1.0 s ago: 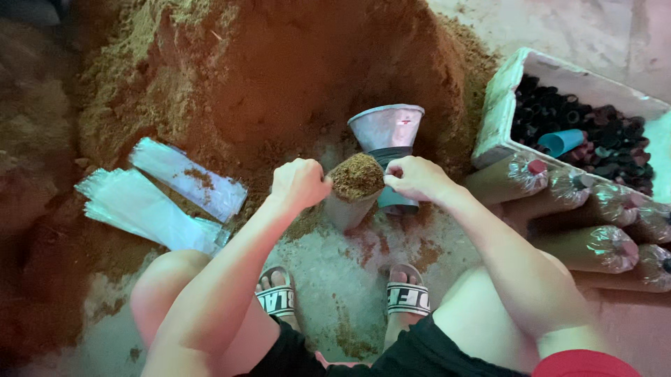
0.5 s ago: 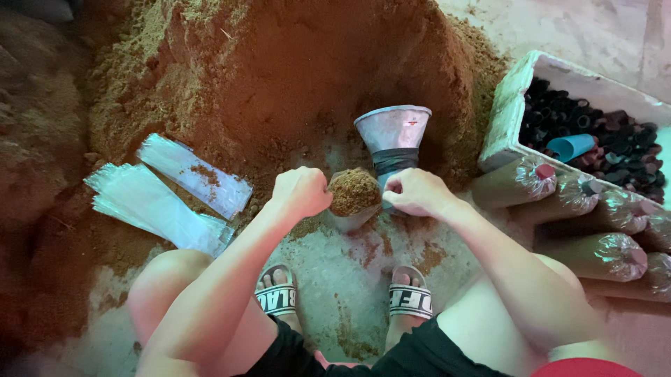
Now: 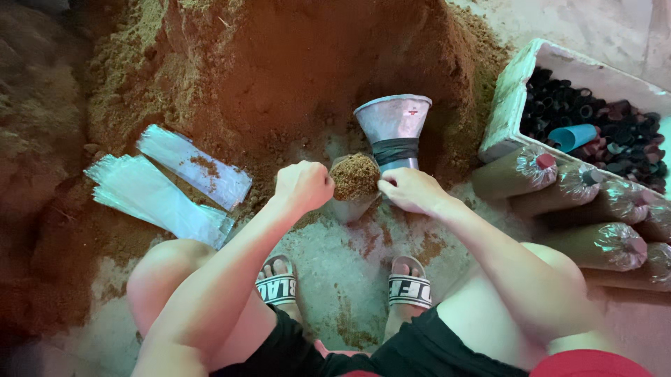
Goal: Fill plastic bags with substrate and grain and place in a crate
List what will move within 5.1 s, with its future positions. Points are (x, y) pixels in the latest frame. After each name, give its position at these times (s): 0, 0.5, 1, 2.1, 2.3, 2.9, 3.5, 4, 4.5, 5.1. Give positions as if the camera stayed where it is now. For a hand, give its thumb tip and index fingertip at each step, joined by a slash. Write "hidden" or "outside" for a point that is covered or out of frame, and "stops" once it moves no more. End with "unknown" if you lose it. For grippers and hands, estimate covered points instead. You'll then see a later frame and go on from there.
clear plastic bag filled with brown substrate: (353, 186) (365, 156) (355, 178) (350, 180) (353, 166) (343, 189) (347, 182) (344, 179) (350, 166) (346, 182)
left hand: (323, 178)/(314, 191) (331, 146)/(323, 159) (336, 170)/(322, 185) (327, 170)/(319, 184) (323, 151)/(319, 167) (316, 164)/(300, 186) (320, 169)/(309, 184) (320, 173)/(312, 188) (322, 149)/(317, 171) (327, 181)/(314, 196)
right hand: (378, 184)/(383, 195) (411, 143)/(413, 165) (388, 157)/(395, 166) (375, 162)/(382, 178) (388, 146)/(394, 168) (386, 144)/(398, 161) (379, 176)/(386, 186) (374, 168)/(377, 179) (392, 147)/(393, 164) (368, 169)/(377, 178)

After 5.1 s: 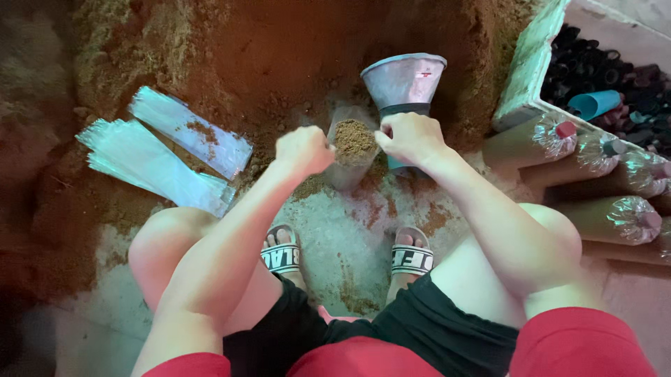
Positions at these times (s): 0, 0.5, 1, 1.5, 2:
clear plastic bag filled with brown substrate: (351, 148) (352, 150) (361, 113) (355, 147) (352, 147)
left hand: (331, 147)/(317, 162) (325, 142)/(317, 158) (325, 94)/(320, 116) (324, 124)/(308, 144) (318, 111)/(311, 128)
right hand: (376, 134)/(385, 144) (379, 139)/(384, 152) (407, 93)/(410, 119) (394, 117)/(401, 132) (384, 141)/(387, 155)

